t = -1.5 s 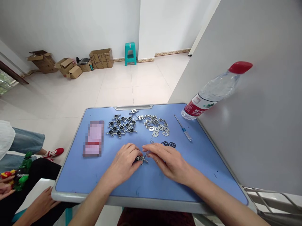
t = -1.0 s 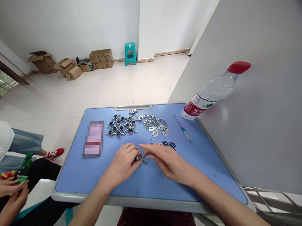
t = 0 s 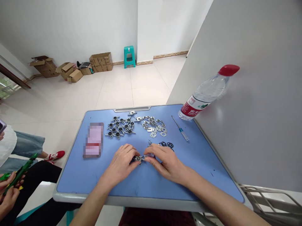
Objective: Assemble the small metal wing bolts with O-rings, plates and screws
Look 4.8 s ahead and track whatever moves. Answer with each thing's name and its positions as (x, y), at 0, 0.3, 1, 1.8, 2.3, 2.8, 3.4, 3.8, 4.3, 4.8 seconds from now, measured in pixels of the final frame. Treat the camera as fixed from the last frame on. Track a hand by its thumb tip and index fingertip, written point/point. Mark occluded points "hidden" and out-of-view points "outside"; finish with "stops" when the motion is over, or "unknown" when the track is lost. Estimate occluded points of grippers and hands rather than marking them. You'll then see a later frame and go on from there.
right hand: (146, 158)/(145, 158) (144, 156)/(146, 159) (148, 148)/(150, 152) (145, 150)/(141, 147) (147, 148)/(144, 145) (144, 154)/(140, 154) (140, 157)/(132, 156) (141, 154)/(133, 151) (141, 156)/(131, 152) (141, 157)/(130, 152)

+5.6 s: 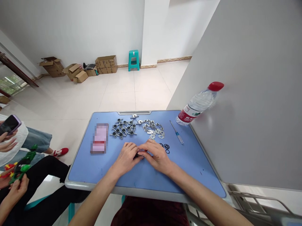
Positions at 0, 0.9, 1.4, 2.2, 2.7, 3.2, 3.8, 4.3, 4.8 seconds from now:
right hand: (141, 151)/(136, 151) (143, 153)/(133, 149) (140, 151)/(138, 151) (142, 150)/(140, 152) (148, 146)/(145, 147) (146, 148)/(141, 146) (146, 147)/(141, 147) (147, 148)/(139, 143) (145, 148)/(141, 147)

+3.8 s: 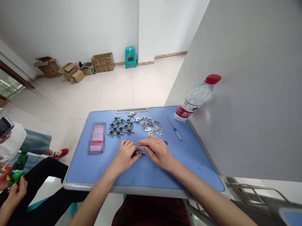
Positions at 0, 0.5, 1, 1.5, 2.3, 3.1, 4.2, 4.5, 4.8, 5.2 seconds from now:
right hand: (143, 145)/(137, 145) (144, 146)/(135, 141) (142, 146)/(138, 145) (145, 145)/(139, 147) (146, 144)/(140, 146) (146, 145)/(137, 141) (145, 144)/(140, 144) (145, 144)/(141, 143) (142, 147)/(136, 147) (141, 149)/(130, 147)

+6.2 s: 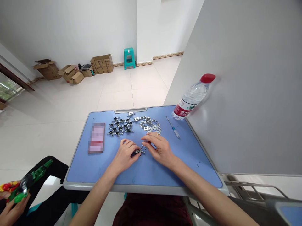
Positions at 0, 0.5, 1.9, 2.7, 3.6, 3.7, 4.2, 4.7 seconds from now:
right hand: (144, 141)/(142, 141) (144, 142)/(140, 143) (140, 148)/(132, 145) (141, 145)/(137, 145) (138, 149)/(133, 148) (137, 150)/(131, 150) (134, 148)/(134, 153) (135, 147)/(134, 150)

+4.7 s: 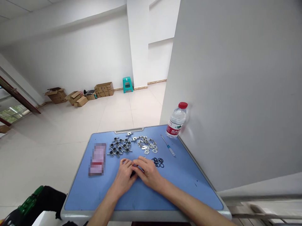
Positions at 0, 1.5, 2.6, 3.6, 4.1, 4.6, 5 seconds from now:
metal wing bolt with plate: (134, 172) (123, 133) stops
small metal hex key: hidden (141, 166) (158, 147) (168, 163) hidden hidden hidden
metal wing bolt with black center: hidden hidden (121, 151) (129, 158) stops
left hand: (136, 170)/(138, 174) (122, 132)/(122, 132) (123, 150)/(124, 149) (130, 157)/(131, 157) (131, 157)/(132, 156) (129, 158)/(132, 154) (129, 161)/(132, 155)
right hand: (134, 166)/(133, 170) (143, 163)/(141, 164) (159, 145)/(157, 145) (165, 166)/(164, 167) unknown

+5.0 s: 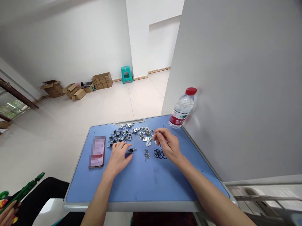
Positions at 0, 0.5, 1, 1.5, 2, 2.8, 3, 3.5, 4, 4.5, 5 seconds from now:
metal wing bolt with black center: (131, 151) (134, 157) (135, 160) stops
small silver metal plate: hidden hidden (155, 132) (159, 133) (136, 151) (135, 152) (136, 154) (137, 161) stops
left hand: (130, 153)/(133, 147) (134, 158)/(136, 158) (136, 160)/(136, 156) (127, 148)/(128, 149) (135, 149)/(138, 150) (136, 153)/(135, 151) (137, 156)/(136, 153) (133, 164)/(137, 162) stops
right hand: (158, 134)/(155, 135) (159, 133)/(157, 135) (156, 133)/(157, 133) (160, 131)/(159, 133) (142, 152)/(136, 155) (140, 154)/(141, 158) (141, 156)/(142, 161) (142, 164)/(144, 168) (141, 165)/(142, 167) (144, 155)/(149, 160) (157, 143)/(155, 146)

